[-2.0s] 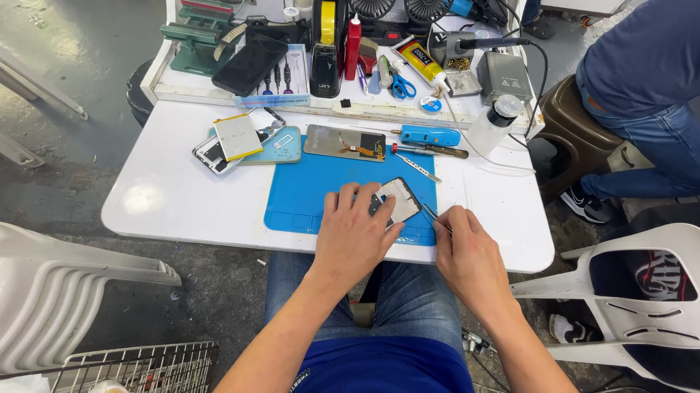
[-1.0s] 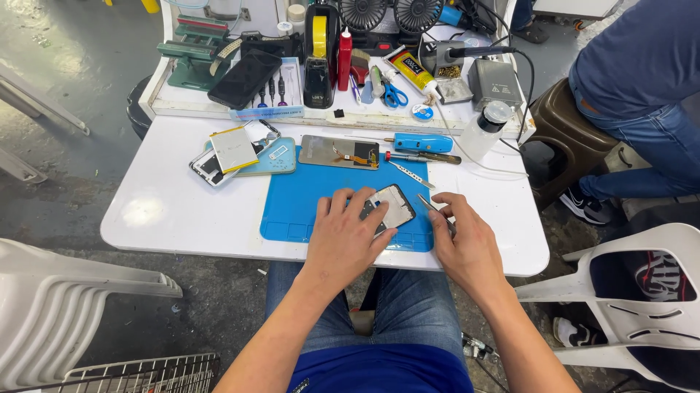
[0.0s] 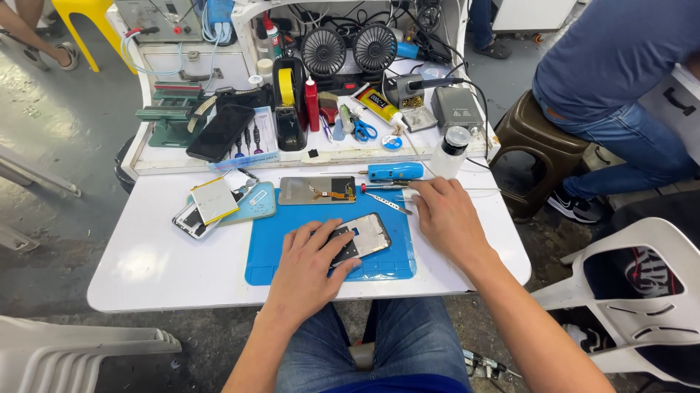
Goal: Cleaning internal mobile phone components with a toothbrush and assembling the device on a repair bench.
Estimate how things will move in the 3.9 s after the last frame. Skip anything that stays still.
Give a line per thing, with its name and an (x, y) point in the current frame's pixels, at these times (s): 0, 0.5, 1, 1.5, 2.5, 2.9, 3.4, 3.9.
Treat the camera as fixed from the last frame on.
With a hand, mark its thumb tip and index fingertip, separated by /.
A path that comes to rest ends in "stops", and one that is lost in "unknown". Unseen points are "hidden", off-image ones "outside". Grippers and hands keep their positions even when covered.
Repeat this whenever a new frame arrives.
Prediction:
phone frame with black and silver inner plate: (353, 240) (352, 241) (345, 237) (340, 229) (503, 370) (497, 359) (505, 368) (492, 364)
white and purple toothbrush: (326, 127) (326, 127) (343, 111) (450, 168) outside (612, 391) (607, 382) (590, 318)
left hand: (354, 261)/(352, 237) (357, 260)/(350, 236) (353, 257)/(346, 232) (349, 251)/(331, 219) outside/(507, 351) (509, 388)/(507, 342) outside/(512, 349) (499, 391)/(494, 344)
right hand: (419, 196)/(410, 188) (340, 127)/(344, 137) (352, 100)/(360, 108) (443, 177)/(416, 180) (594, 390)/outside outside (598, 383)/(594, 389) (583, 332)/(578, 316)

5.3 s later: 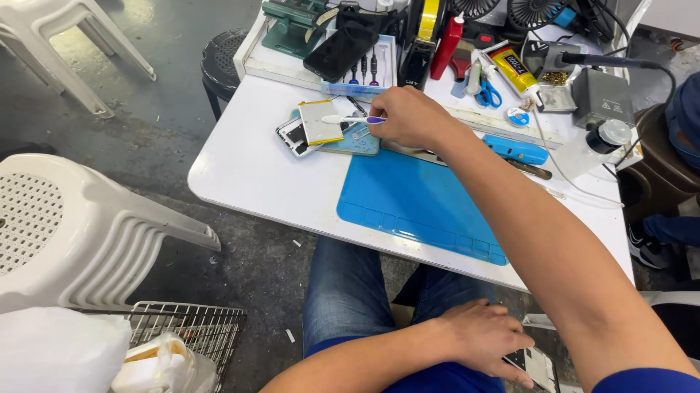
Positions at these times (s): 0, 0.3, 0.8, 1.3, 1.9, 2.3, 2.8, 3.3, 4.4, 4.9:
phone frame with black and silver inner plate: (529, 365) (528, 363) (538, 348) (597, 387) (581, 372) (585, 373) (595, 378) (604, 383) outside (506, 254)
white and purple toothbrush: (370, 120) (368, 115) outside outside outside outside outside outside outside (688, 288)
left hand: (528, 387)/(524, 347) (528, 386)/(525, 349) (534, 373)/(547, 328) outside/(618, 372) outside/(618, 365) outside/(618, 362) outside/(624, 365) outside/(635, 370) outside/(636, 382) (504, 280)/(511, 239)
right hand: (372, 130)/(376, 131) (366, 123)/(371, 126) (624, 337)/(598, 316) outside outside outside outside outside outside (618, 275)/(620, 268)

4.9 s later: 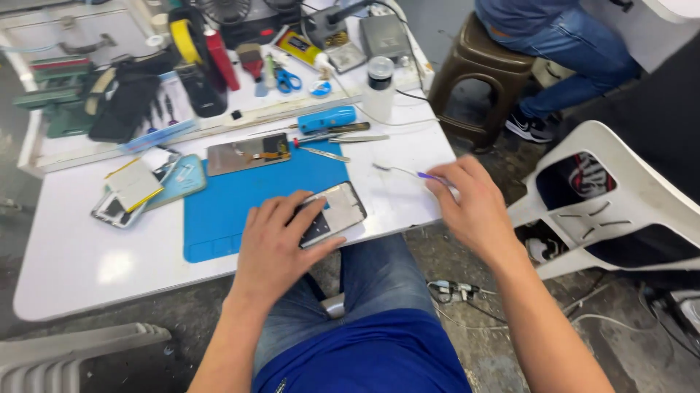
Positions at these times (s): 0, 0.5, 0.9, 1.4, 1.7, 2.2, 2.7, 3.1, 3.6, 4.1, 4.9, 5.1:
phone frame with black and silver inner plate: (327, 215) (293, 199) (291, 199) (304, 215) (297, 217) stops
metal tweezers: (359, 139) (347, 139) (358, 157) (351, 183) (324, 188) (318, 190) (320, 189) (322, 189) (327, 188) (336, 188) (355, 188) (360, 188)
white and purple toothbrush: (422, 176) (345, 151) stops
left hand: (339, 237)/(322, 200) (307, 216)/(293, 191) (306, 217)/(291, 190) (310, 237)/(304, 200) (299, 242)/(268, 181) (296, 241)/(268, 183) (296, 240)/(270, 184) (295, 238)/(273, 188) stops
right hand: (427, 182)/(428, 175) (347, 143)/(350, 140) (343, 162)/(336, 150) (344, 186)/(338, 182) (322, 189)/(315, 187) (317, 192)/(310, 191) (318, 192)/(310, 191) (323, 191)/(316, 191) (327, 191)/(320, 191) (335, 191)/(329, 191) (355, 190)/(348, 191) (357, 192)/(350, 192)

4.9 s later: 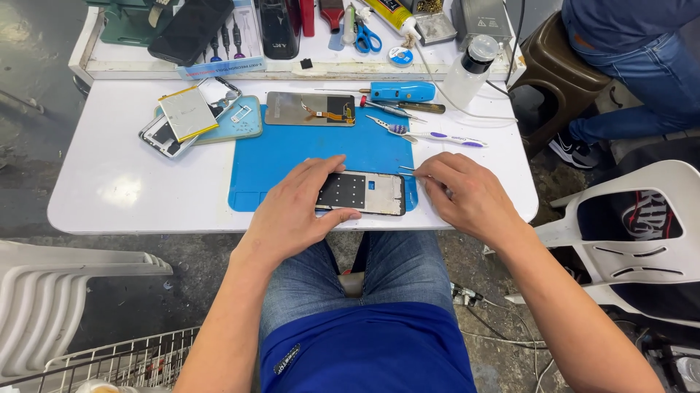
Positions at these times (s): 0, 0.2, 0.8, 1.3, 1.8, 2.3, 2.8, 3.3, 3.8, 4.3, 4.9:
metal tweezers: (421, 175) (427, 177) (421, 175) (419, 175) (429, 181) (429, 181) (418, 175) (424, 179) (416, 176) (404, 173) (394, 173)
right hand: (426, 178)/(418, 177) (429, 180)/(420, 178) (421, 179)/(413, 177) (418, 178)/(410, 175) (429, 185)/(421, 181) (427, 185)/(423, 180) (416, 179)/(411, 174) (425, 186)/(421, 180) (417, 182)/(412, 178) (407, 178)/(399, 174) (397, 174)/(390, 174)

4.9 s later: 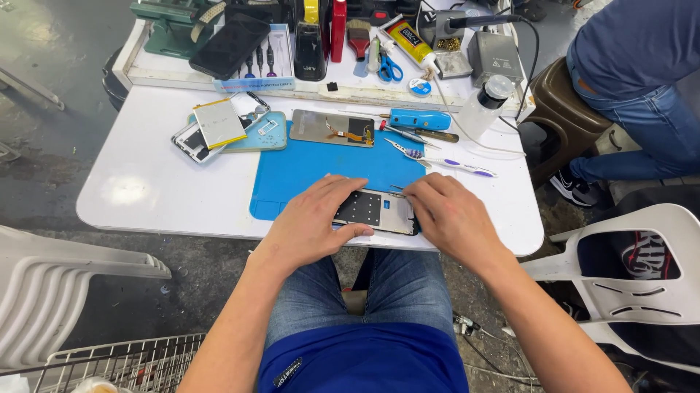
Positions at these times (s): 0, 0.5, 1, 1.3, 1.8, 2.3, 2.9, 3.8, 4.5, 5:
phone frame with black and silver inner plate: (375, 211) (375, 214) (361, 212) (415, 246) (524, 342) (521, 332) (530, 330) (537, 346) (535, 343) (547, 351)
metal tweezers: (410, 194) (438, 185) (436, 180) stops
white and purple toothbrush: (450, 163) (450, 163) (453, 173) (544, 213) (558, 360) (572, 352) (596, 382) (642, 378) (615, 376) (644, 382)
left hand: (366, 231)/(365, 181) (367, 237)/(363, 188) (360, 233)/(361, 183) (411, 269)/(411, 201) (515, 363)/(552, 305) (509, 351)/(541, 292) (514, 350)/(547, 290) (513, 365)/(552, 297) (515, 361)/(558, 304) (524, 368)/(562, 303)
right hand: (413, 196)/(406, 195) (436, 188)/(429, 181) (447, 160)/(445, 159) (544, 216)/(534, 205) (554, 373)/(553, 361) (566, 369)/(568, 353) (596, 392)/(587, 387) (639, 392)/(637, 377) (618, 388)/(612, 387) (641, 392)/(631, 380)

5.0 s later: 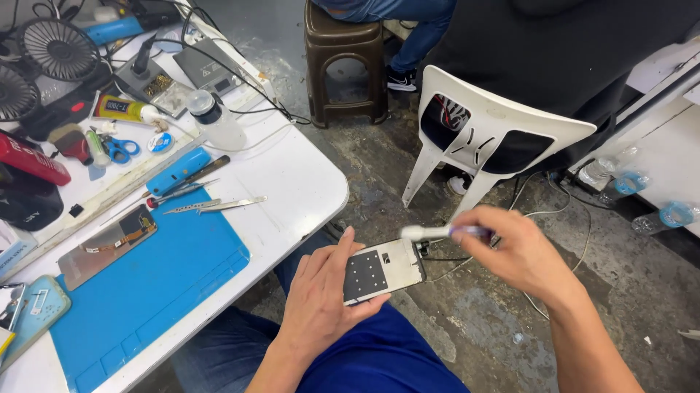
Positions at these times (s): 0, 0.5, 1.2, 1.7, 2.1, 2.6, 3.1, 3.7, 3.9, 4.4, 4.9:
phone frame with black and silver inner plate: (380, 271) (371, 266) (353, 263) (369, 271) (366, 257) (214, 283) (197, 296) (18, 332) (11, 328) outside outside
white and purple toothbrush: (452, 231) (445, 224) (443, 220) (417, 226) (426, 230) (256, 181) (230, 183) (236, 229) (226, 247) (229, 247) (195, 284)
left hand: (385, 291)/(352, 231) (375, 288)/(333, 227) (361, 285)/(314, 229) (375, 299)/(334, 232) (366, 290)/(314, 220) (233, 308)/(179, 264) (209, 322)/(165, 285) (30, 355)/outside (12, 374)/outside outside outside
right hand: (458, 238)/(451, 234) (452, 233)/(447, 227) (451, 230)/(443, 220) (392, 244)/(383, 235) (403, 246)/(400, 255) (262, 183)/(263, 185) (214, 210)/(208, 200) (241, 231)/(231, 228) (229, 243)/(232, 246) (253, 260)/(244, 255) (231, 300)/(185, 281)

